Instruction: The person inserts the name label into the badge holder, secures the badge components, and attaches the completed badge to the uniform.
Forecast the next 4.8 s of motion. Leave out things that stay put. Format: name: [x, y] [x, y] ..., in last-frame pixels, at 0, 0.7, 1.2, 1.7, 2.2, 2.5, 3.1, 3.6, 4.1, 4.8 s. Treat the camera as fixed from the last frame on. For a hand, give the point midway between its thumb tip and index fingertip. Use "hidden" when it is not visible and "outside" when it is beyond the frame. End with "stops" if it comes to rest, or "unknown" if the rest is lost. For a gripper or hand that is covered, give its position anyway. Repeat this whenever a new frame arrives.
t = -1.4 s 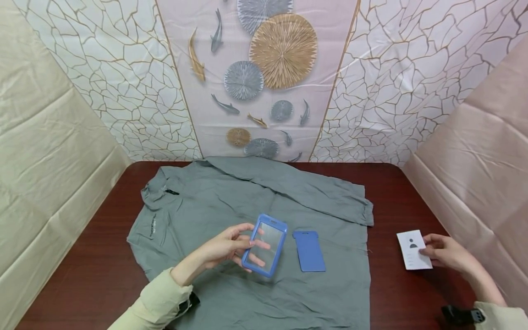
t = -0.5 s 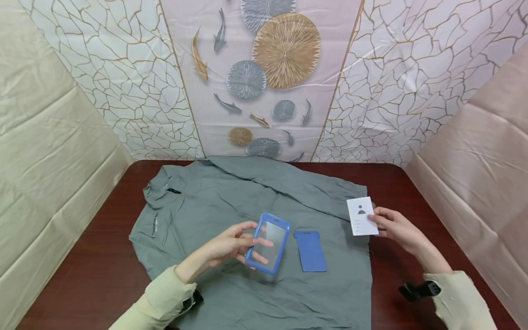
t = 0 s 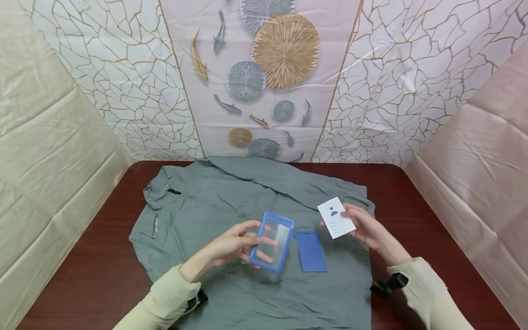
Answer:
blue badge holder with clear window: [272, 242] [275, 242] [275, 241] [275, 237] [277, 233] [276, 233] [278, 233] [279, 234] [280, 237] [280, 230]
white ID card: [337, 217] [321, 220] [311, 221] [291, 228] [280, 230] [276, 233] [278, 234] [278, 235] [279, 238] [278, 230]
right hand: [341, 210] [319, 213] [314, 222] [307, 220] [299, 224] [298, 224] [297, 218] [295, 219] [293, 221] [302, 220]

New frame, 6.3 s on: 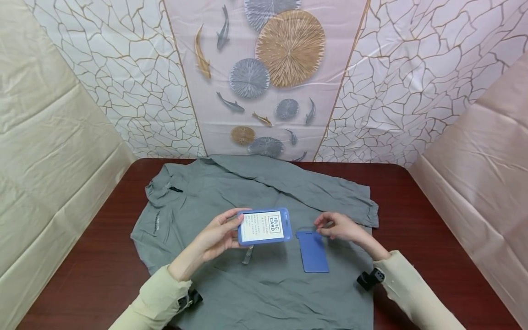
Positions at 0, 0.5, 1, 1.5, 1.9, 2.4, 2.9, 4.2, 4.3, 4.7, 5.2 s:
blue badge holder with clear window: [264, 226] [263, 229] [264, 230] [265, 230] [264, 231] [265, 231] [265, 230] [267, 226] [267, 226] [269, 226] [276, 227]
blue badge back cover: [313, 252] [313, 252] [313, 252] [313, 254] [314, 253] [315, 249] [319, 224] [303, 221] [303, 221] [301, 221] [285, 226]
left hand: [254, 212] [254, 217] [255, 220] [255, 221] [254, 222] [255, 222] [254, 222] [255, 219] [255, 219] [257, 219] [264, 219]
right hand: [321, 227] [318, 233] [317, 237] [318, 238] [319, 236] [325, 227] [336, 214] [326, 218] [326, 218] [324, 221] [310, 225]

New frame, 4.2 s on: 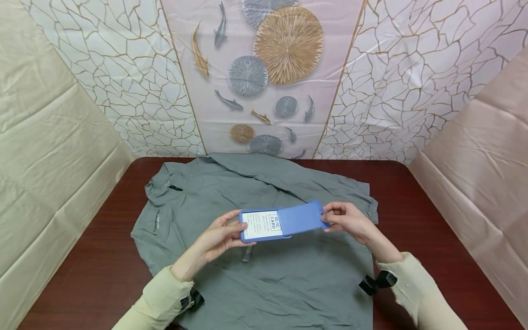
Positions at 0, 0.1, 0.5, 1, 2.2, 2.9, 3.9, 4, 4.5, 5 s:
blue badge holder with clear window: [266, 224] [266, 224] [268, 224] [275, 225] [268, 226] [266, 225] [277, 226] [277, 224] [273, 226] [272, 228]
white ID card: [262, 224] [262, 224] [264, 224] [256, 226] [266, 226] [264, 224] [258, 227] [258, 225] [254, 227] [252, 229]
blue badge back cover: [301, 218] [301, 218] [300, 219] [284, 224] [306, 218] [305, 217] [287, 224] [286, 222] [282, 225] [280, 226]
left hand: [254, 217] [254, 217] [256, 217] [263, 217] [257, 219] [254, 218] [265, 219] [266, 218] [263, 220] [263, 221]
right hand: [325, 215] [325, 215] [323, 219] [309, 223] [331, 215] [329, 216] [314, 223] [312, 223] [308, 226] [307, 227]

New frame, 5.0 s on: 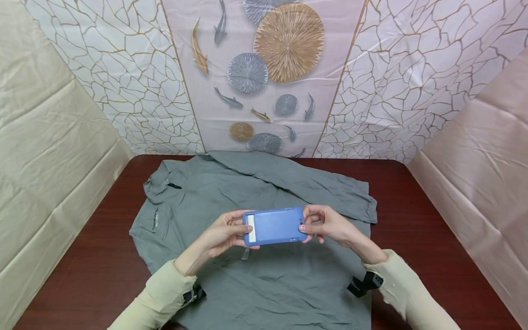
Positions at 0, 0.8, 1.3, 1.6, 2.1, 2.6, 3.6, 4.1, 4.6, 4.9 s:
blue badge back cover: [280, 225] [275, 229] [275, 231] [276, 232] [275, 235] [276, 231] [270, 226] [270, 224] [275, 227] [276, 230]
left hand: [262, 220] [264, 220] [265, 222] [267, 226] [269, 231] [266, 222] [257, 216] [259, 209] [262, 209] [260, 214]
right hand: [307, 226] [303, 228] [298, 226] [296, 228] [292, 231] [294, 228] [289, 218] [290, 218] [298, 217] [297, 218]

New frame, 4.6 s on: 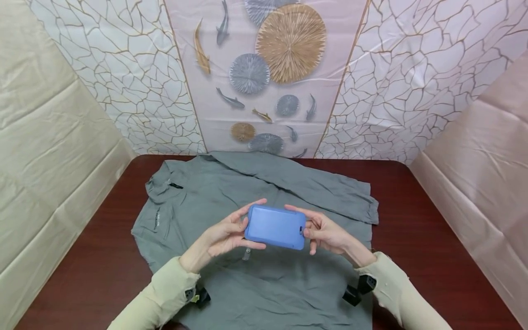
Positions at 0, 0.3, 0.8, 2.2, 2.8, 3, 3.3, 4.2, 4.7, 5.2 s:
left hand: [263, 209] [261, 214] [264, 219] [267, 220] [266, 218] [266, 218] [264, 216] [269, 222] stops
right hand: [299, 217] [298, 219] [300, 223] [297, 220] [295, 225] [295, 226] [292, 221] [279, 236] [277, 237] [276, 233]

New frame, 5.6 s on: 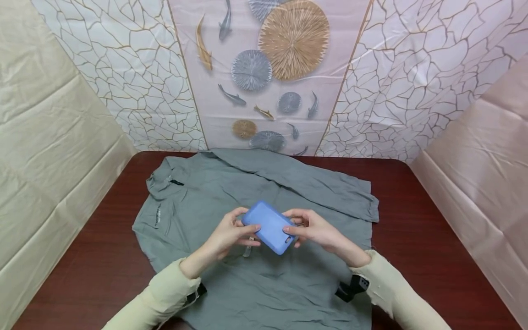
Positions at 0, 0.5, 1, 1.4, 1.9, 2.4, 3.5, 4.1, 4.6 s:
blue badge holder with clear window: [269, 227] [271, 231] [270, 230] [266, 234] [260, 231] [228, 224] [214, 229] [216, 227] [220, 228]
white ID card: hidden hidden [270, 232] [266, 236] [260, 234] [228, 226] [214, 232] [216, 230] [220, 231]
metal badge clip with clear strap: [248, 249] [248, 249] [248, 249] [248, 249] [248, 249] [248, 249] [251, 243] [249, 245] [256, 242]
left hand: [265, 220] [270, 228] [274, 231] [270, 231] [264, 226] [232, 218] [218, 223] [220, 222] [226, 221]
right hand: [285, 223] [287, 220] [286, 218] [284, 219] [279, 217] [268, 219] [255, 234] [252, 242] [263, 241]

